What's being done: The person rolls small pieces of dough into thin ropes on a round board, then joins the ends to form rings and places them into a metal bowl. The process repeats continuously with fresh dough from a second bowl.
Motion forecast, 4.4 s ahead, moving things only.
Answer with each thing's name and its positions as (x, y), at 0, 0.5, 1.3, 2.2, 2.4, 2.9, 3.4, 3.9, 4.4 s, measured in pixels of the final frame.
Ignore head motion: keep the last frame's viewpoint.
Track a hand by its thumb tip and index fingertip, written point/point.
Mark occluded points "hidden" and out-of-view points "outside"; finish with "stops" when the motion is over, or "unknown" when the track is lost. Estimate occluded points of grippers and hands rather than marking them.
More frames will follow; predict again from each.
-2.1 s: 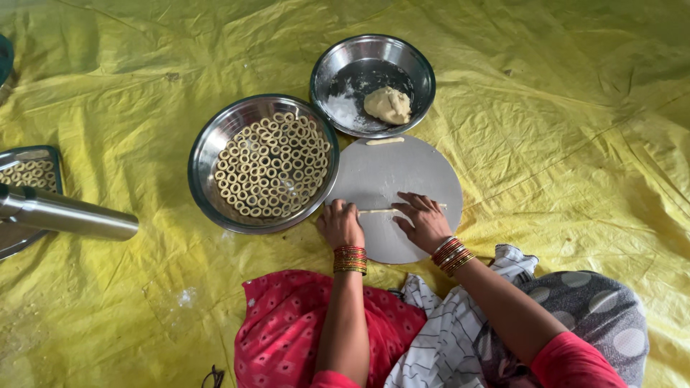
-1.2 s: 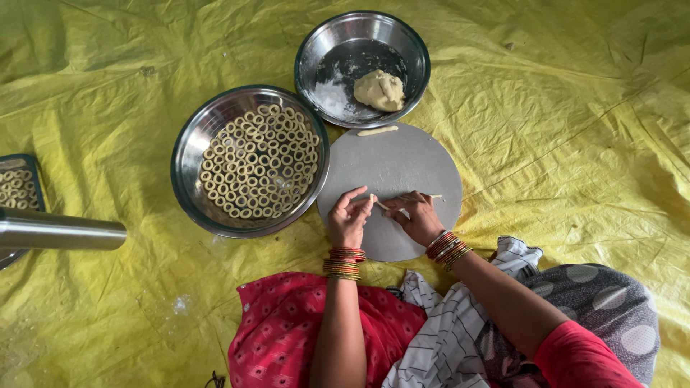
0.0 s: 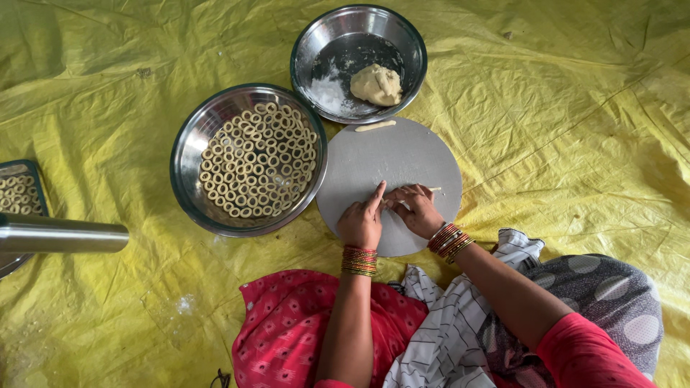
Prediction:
small dough ring: hidden hidden (374, 196) (361, 200) (316, 195) (263, 208) hidden hidden hidden
left hand: (378, 204)/(382, 180) (377, 204)/(366, 177) (375, 199)/(361, 182) (351, 200)/(349, 186) (316, 194)/(305, 178) (267, 212)/(261, 200) (270, 213)/(266, 186) (268, 216)/(271, 187) (266, 221)/(271, 195)
right hand: (390, 206)/(387, 200) (396, 197)/(388, 186) (397, 199)/(387, 181) (393, 207)/(382, 200) (393, 214)/(380, 210) (392, 218)/(379, 215) stops

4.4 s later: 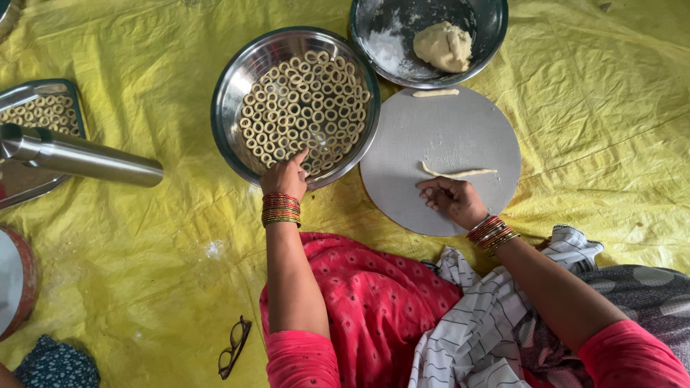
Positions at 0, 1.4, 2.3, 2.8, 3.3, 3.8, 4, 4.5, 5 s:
thin dough rope: (456, 176) (456, 176) (456, 176) (457, 176) (462, 183) (419, 189) (435, 171) (444, 161) (453, 151)
left hand: (301, 176)/(308, 149) (305, 171)/(301, 140) (292, 170)/(294, 137) (376, 176)/(387, 154) (404, 195)/(376, 155) (414, 225)/(373, 154) stops
right hand: (433, 192)/(419, 188) (435, 192)/(420, 187) (433, 193)/(421, 187) (479, 170)/(481, 152) (477, 186)/(484, 178) (413, 185)/(451, 143) (430, 145)/(472, 108) (413, 174)/(450, 134) (445, 154)/(493, 123)

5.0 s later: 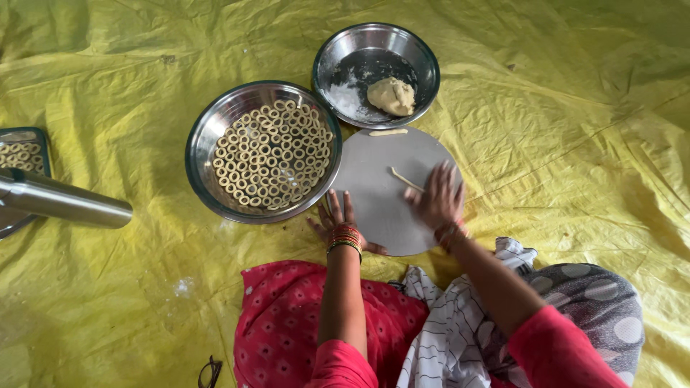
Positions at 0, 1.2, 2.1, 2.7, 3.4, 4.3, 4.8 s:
thin dough rope: (411, 184) (417, 195) (396, 219) (393, 222) (406, 219) (424, 203) (383, 199)
right hand: (405, 187)/(439, 161) (407, 209)/(444, 187) (395, 218)/(411, 176) (395, 223)/(407, 177) (408, 225)/(416, 181) (426, 164)/(450, 135) (387, 193)/(407, 157)

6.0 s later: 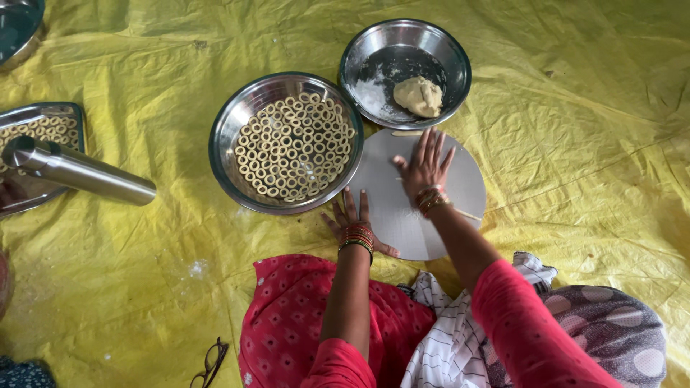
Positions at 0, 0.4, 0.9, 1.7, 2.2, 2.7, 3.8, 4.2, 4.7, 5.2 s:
thin dough rope: (457, 211) (406, 179) (432, 212) (435, 206) (439, 217) (430, 209) (411, 229) stops
left hand: (397, 256)/(362, 190) (397, 257)/(363, 190) (395, 253)/(363, 187) (398, 258)/(363, 190) (402, 239)/(368, 194) (397, 192)/(396, 193) (392, 211)/(393, 205) (402, 213)/(404, 209) (411, 223)/(412, 214) (407, 227)/(414, 215)
right hand: (394, 154)/(429, 130) (397, 147)/(429, 125) (366, 203)/(393, 170) (403, 235)/(421, 202) (469, 222)/(475, 202) (459, 215)/(464, 198) (414, 240)/(413, 225) (420, 235)/(415, 227) (428, 230)/(417, 222) (423, 233)/(416, 226)

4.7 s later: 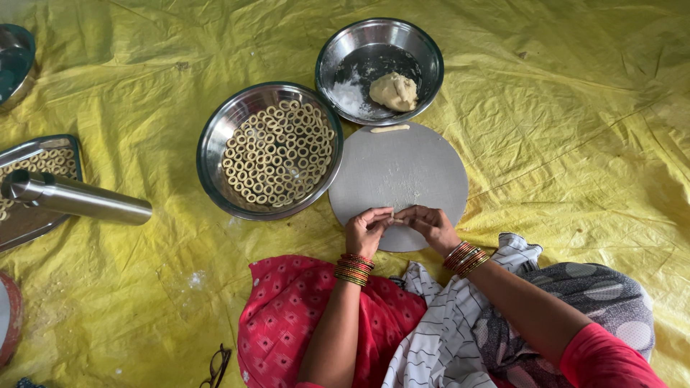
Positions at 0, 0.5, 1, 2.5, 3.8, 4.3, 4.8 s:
thin dough rope: (397, 221) (396, 221) (397, 222) (416, 206) stops

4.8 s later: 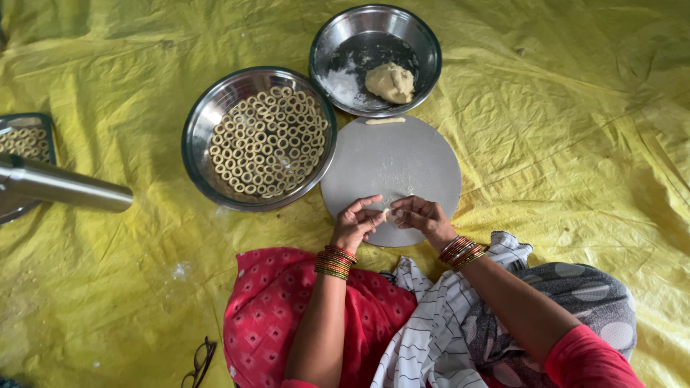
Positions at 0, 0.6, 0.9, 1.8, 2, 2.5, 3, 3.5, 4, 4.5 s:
thin dough rope: (414, 197) (414, 197) (414, 197) (414, 197) (414, 197) (414, 197) (416, 210) (420, 212) (433, 225) (433, 225)
small dough ring: (387, 213) (234, 182) hidden hidden hidden hidden hidden hidden hidden hidden
left hand: (383, 214)/(380, 198) (242, 186)/(232, 169) (257, 191)/(254, 170) (251, 198)/(260, 167) (255, 203)/(263, 173) (255, 198)/(260, 170) (273, 179)/(278, 172) (371, 218)/(367, 204) (372, 216)/(362, 202) (383, 244)/(370, 232)
right hand: (405, 214)/(395, 207) (400, 217)/(391, 213) (400, 220)/(392, 215) (401, 222)/(391, 215) (400, 223)/(391, 216) (400, 222)/(391, 217) (421, 198)/(425, 188) (425, 207)/(425, 202) (441, 189)/(441, 191) (522, 184)/(519, 168)

